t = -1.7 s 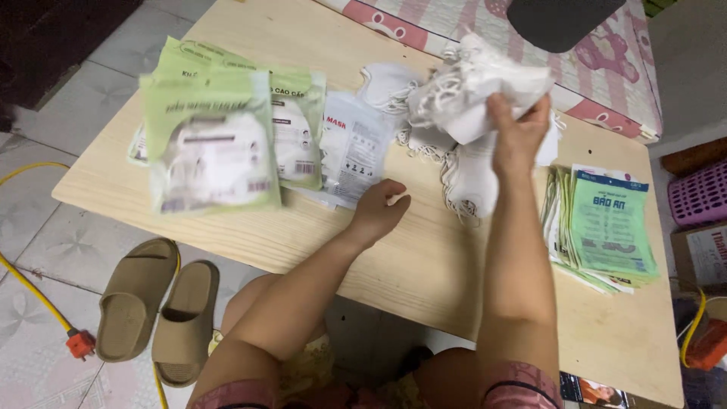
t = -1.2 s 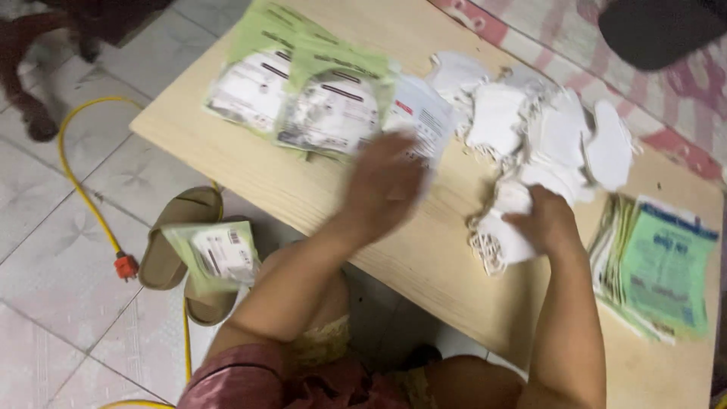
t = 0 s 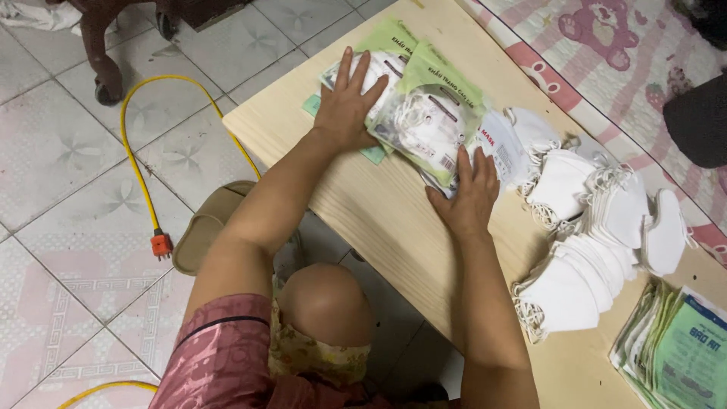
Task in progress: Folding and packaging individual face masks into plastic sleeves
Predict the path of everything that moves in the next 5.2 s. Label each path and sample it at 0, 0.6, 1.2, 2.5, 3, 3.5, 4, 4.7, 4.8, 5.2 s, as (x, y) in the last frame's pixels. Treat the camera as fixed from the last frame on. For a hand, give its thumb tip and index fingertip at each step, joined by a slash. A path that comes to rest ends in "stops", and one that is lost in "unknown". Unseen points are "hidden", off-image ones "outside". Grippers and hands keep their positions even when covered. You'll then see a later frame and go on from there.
green mask packet with script logo: (263, 260) (263, 260) (267, 263) (428, 83) (436, 88) stops
green mask packet with barcode: (427, 116) (433, 152) (448, 134) (471, 139) stops
white printed mask packet: (495, 150) (499, 183) stops
small stack of white masks: hidden hidden hidden hidden hidden hidden (541, 289) (520, 285) (517, 282) (513, 264)
left hand: (380, 151)/(386, 78) (215, 277)/(201, 280) (262, 271)/(238, 268) (372, 108)/(408, 82) (420, 129)/(468, 100) (529, 269)/(541, 256) (551, 290)/(544, 255) (516, 258)/(521, 266) (510, 255)/(514, 262) (502, 235)/(508, 238)
right hand: (428, 191)/(462, 150) (438, 254)/(479, 206) (442, 176)/(460, 142) (479, 248)/(503, 219) (477, 240)/(500, 218) (552, 285)/(576, 272) (547, 293)/(564, 280) (565, 289)/(584, 280) (565, 289)/(581, 284) (603, 298)/(636, 295)

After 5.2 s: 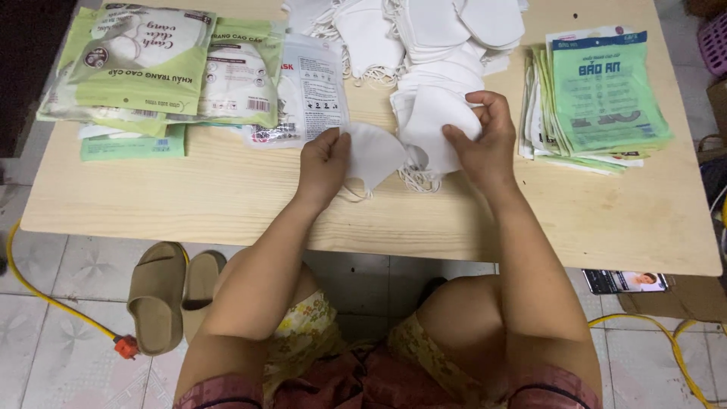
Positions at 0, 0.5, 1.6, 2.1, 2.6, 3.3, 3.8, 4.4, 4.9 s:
small stack of white masks: (373, 156) (362, 157) (378, 171) (377, 171) (362, 156) (366, 164) (369, 173) (374, 175) (374, 177)
white folded mask: (441, 127) (410, 170) (381, 170) (379, 170) (363, 155) hidden hidden hidden hidden
white folded mask: hidden hidden hidden hidden (431, 124) (409, 163) (428, 143) (382, 173) (378, 173)
left hand: (340, 139)/(350, 137) (344, 140)/(355, 140) (356, 143)/(363, 151) (353, 142)/(361, 148) (330, 131)/(322, 157) (337, 139)/(346, 140) (338, 141)/(344, 136) (351, 144)/(364, 145) (355, 146)/(363, 141)
right hand: (445, 129)/(464, 104) (422, 145)/(426, 138) (423, 146)/(438, 125) (426, 145)/(435, 132) (439, 123)/(452, 102) (410, 147)/(407, 135) (444, 137)/(451, 124) (392, 163)/(387, 151) (383, 163)/(382, 147)

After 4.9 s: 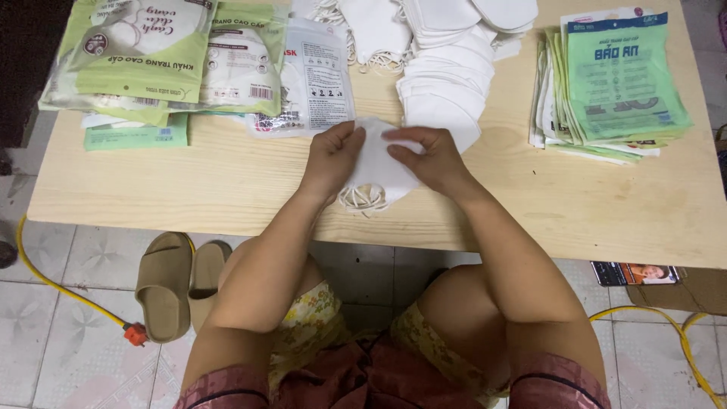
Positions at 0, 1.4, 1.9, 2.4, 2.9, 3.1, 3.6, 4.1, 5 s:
white folded mask: hidden (397, 164) (387, 162) (381, 160) hidden hidden hidden hidden hidden
white folded mask: hidden hidden hidden (428, 126) (430, 126) (429, 129) (414, 139) (446, 182) (386, 156)
right hand: (389, 149)/(388, 132) (401, 147)/(404, 145) (411, 131)/(414, 122) (442, 115)/(449, 106) (451, 116)/(452, 101) (451, 112)/(452, 108) (433, 115)/(434, 106) (431, 142)/(427, 130) (425, 117)/(431, 111)

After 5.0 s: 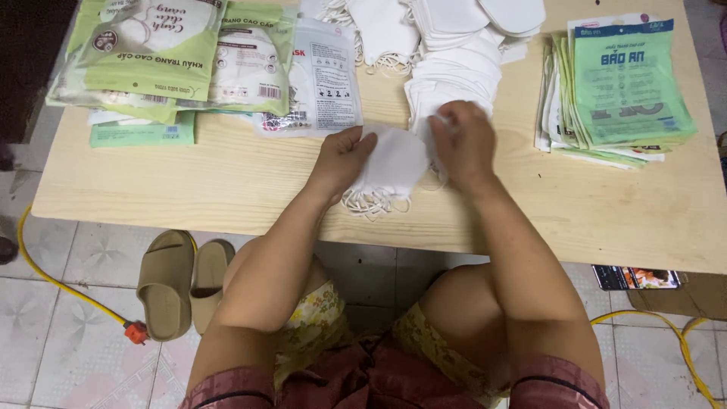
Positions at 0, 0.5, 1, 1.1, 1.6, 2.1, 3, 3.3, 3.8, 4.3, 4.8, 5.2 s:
white folded mask: hidden (440, 138) (430, 138) (408, 157) (394, 162) hidden hidden hidden hidden hidden hidden hidden
white folded mask: hidden hidden hidden hidden hidden (435, 134) (444, 152) (405, 163) (439, 178) stops
right hand: (432, 122)/(438, 116) (451, 126)/(460, 122) (457, 109)/(462, 98) (422, 136)/(430, 116) (423, 124)/(431, 116) (448, 120)/(461, 114) (437, 133)/(439, 123) (400, 144)/(405, 142) (422, 121)/(430, 117) (444, 131)/(458, 109) (446, 131)/(468, 91) (445, 130)/(468, 90)

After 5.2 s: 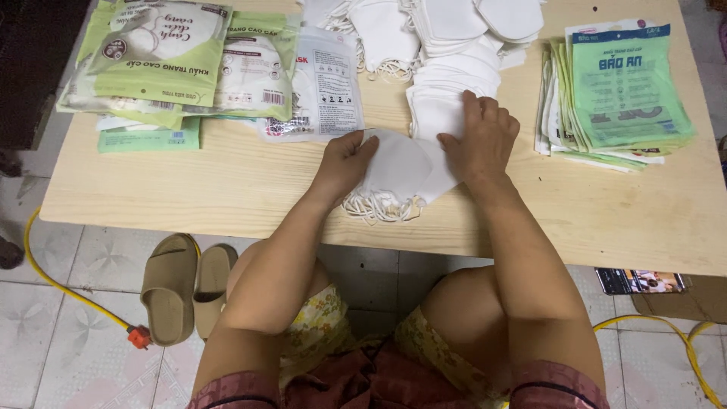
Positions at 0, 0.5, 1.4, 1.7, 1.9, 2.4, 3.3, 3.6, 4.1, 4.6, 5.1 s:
small stack of white masks: (393, 169) (393, 169) (395, 176) (394, 180) (393, 167) (374, 142) (407, 188) (403, 190) (384, 167) (397, 183) (367, 210)
white folded mask: (438, 173) (438, 173) (438, 173) (438, 173) (438, 173) (428, 179) (418, 185) (411, 186) hidden hidden hidden
white folded mask: hidden (437, 127) (400, 173) (398, 176) (396, 163) hidden hidden hidden hidden hidden hidden
left hand: (369, 142)/(375, 139) (370, 142)/(376, 139) (373, 136)/(381, 144) (382, 149)/(369, 161) (373, 139)/(372, 143) (351, 121)/(355, 112) (395, 157)/(400, 153) (392, 159)/(395, 152) (364, 149)/(370, 126) (380, 186)/(377, 153) (359, 196)/(346, 183)
right hand: (444, 136)/(467, 97) (456, 122)/(458, 111) (412, 144)/(413, 146) (410, 139)/(412, 148) (425, 144)/(439, 144) (432, 151)/(438, 152) (416, 160)/(418, 154) (407, 159)/(407, 154) (406, 174)/(406, 163) (447, 138)/(460, 104) (460, 109)/(468, 106)

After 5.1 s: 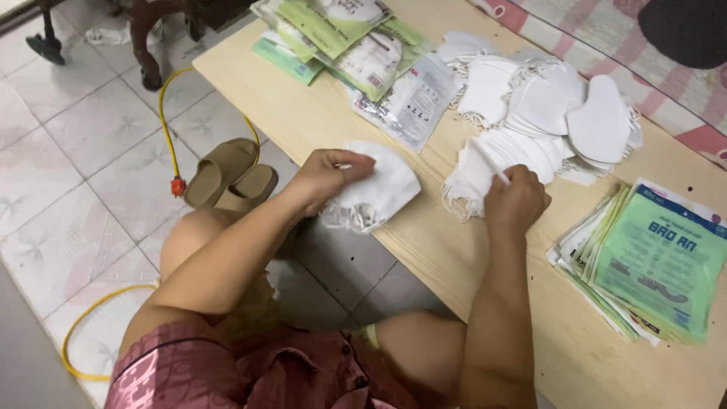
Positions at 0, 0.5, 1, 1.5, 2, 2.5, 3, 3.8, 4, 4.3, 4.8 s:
small stack of white masks: (373, 185) (428, 183) (423, 192) (426, 194) (430, 187) (427, 187) (428, 194) (427, 192) (426, 192) (427, 194) (420, 179)
white folded mask: (477, 173) (454, 197) (428, 191) hidden hidden hidden hidden hidden hidden hidden hidden
white folded mask: hidden hidden hidden (484, 177) (498, 175) (431, 186) (431, 192) hidden hidden hidden hidden
white folded mask: hidden hidden hidden hidden hidden hidden hidden (484, 177) (484, 182) (504, 169) (435, 181)
left hand: (373, 169)/(373, 158) (439, 155)/(444, 157) (426, 173)/(430, 172) (429, 168)/(436, 168) (418, 158)/(424, 161) (424, 157)/(431, 163) (419, 165)/(428, 169) (422, 163)/(429, 167) (423, 163)/(430, 168) (421, 164)/(428, 169) (427, 149)/(434, 158)
right hand: (500, 179)/(506, 178) (471, 202)/(484, 198) (482, 180)/(506, 168) (486, 188)/(512, 175) (513, 180)/(521, 183) (449, 181)/(457, 183) (481, 193)/(505, 182) (491, 191)/(515, 179) (483, 197)/(504, 187) (517, 183)/(524, 184) (445, 190)/(460, 183)

